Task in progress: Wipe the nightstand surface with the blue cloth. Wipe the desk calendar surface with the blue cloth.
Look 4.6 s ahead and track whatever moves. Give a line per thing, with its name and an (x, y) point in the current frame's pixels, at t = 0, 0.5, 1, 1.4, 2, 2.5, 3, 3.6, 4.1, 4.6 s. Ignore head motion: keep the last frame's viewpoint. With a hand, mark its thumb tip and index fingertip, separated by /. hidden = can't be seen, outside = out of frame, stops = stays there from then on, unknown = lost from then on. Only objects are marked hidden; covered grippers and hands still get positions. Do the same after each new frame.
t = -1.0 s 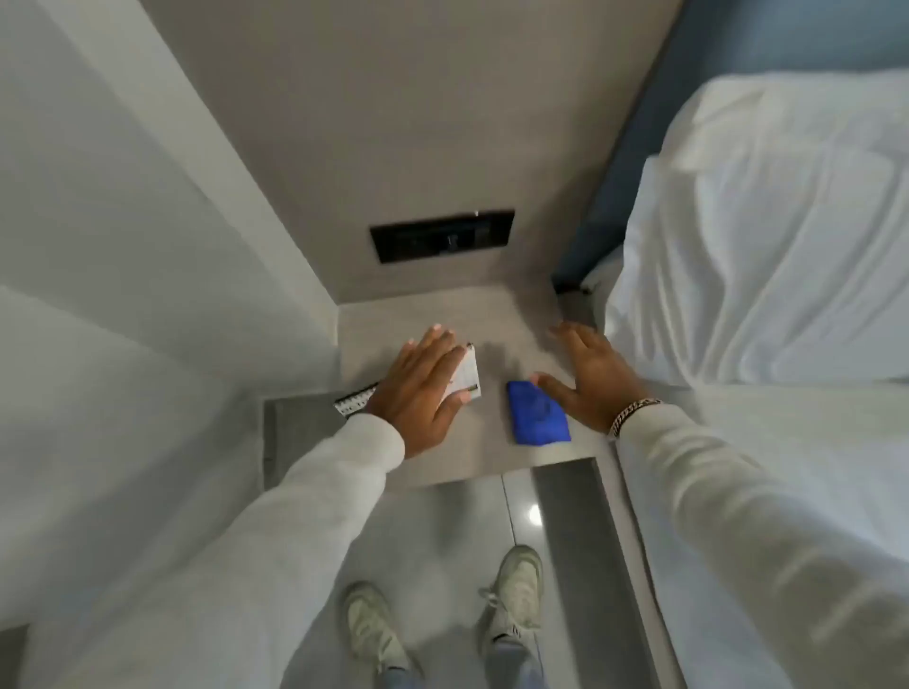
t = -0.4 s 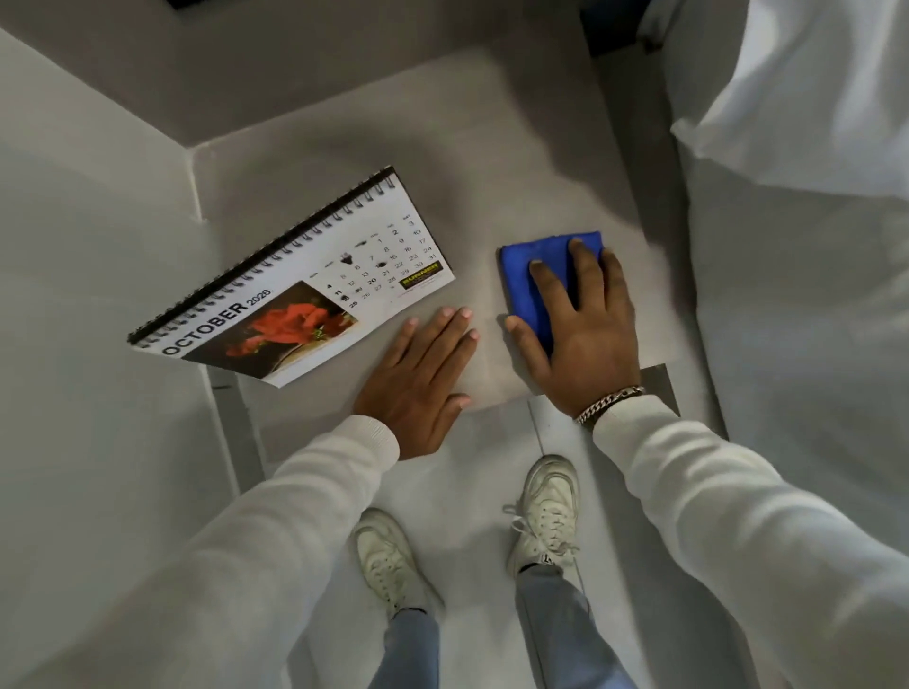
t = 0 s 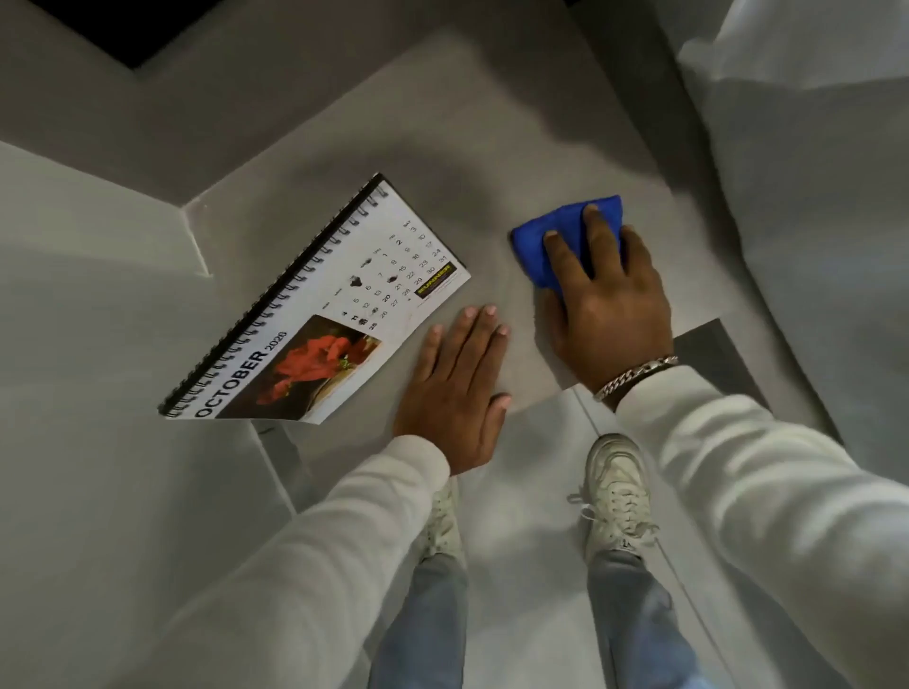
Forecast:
blue cloth: (568, 246) (564, 303) (448, 388) (330, 398) (336, 385) (348, 365) (370, 334) (358, 337) (379, 324) (409, 286)
left hand: (503, 391)/(496, 325) (460, 447)/(478, 354) (319, 380)/(327, 238) (320, 377)/(333, 243) (316, 368)/(333, 243) (317, 368)/(336, 249) (319, 376)/(338, 250) stops
right hand: (553, 282)/(565, 234) (570, 326)/(578, 284) (442, 380)/(476, 335) (315, 396)/(365, 362) (320, 386)/(372, 353) (330, 369)/(385, 334) (347, 336)/(406, 304) (337, 341)/(397, 307) (365, 328)/(425, 296) (402, 286)/(458, 257)

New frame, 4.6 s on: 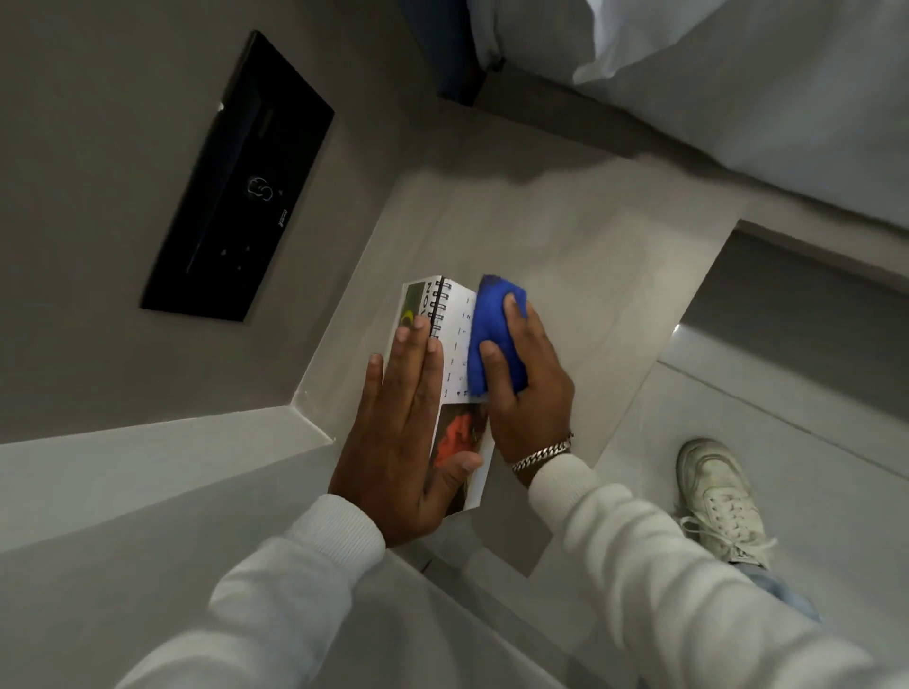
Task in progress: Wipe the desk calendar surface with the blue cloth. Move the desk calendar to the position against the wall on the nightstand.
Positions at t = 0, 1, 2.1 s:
blue cloth: (497, 335) (588, 254) (566, 314)
spiral-bound desk calendar: (454, 393) (449, 402) (298, 355)
left hand: (479, 438)/(435, 343) (430, 454)/(357, 414) (187, 440)/(213, 407)
right hand: (488, 344)/(514, 299) (564, 312)/(570, 238) (303, 271)/(318, 238)

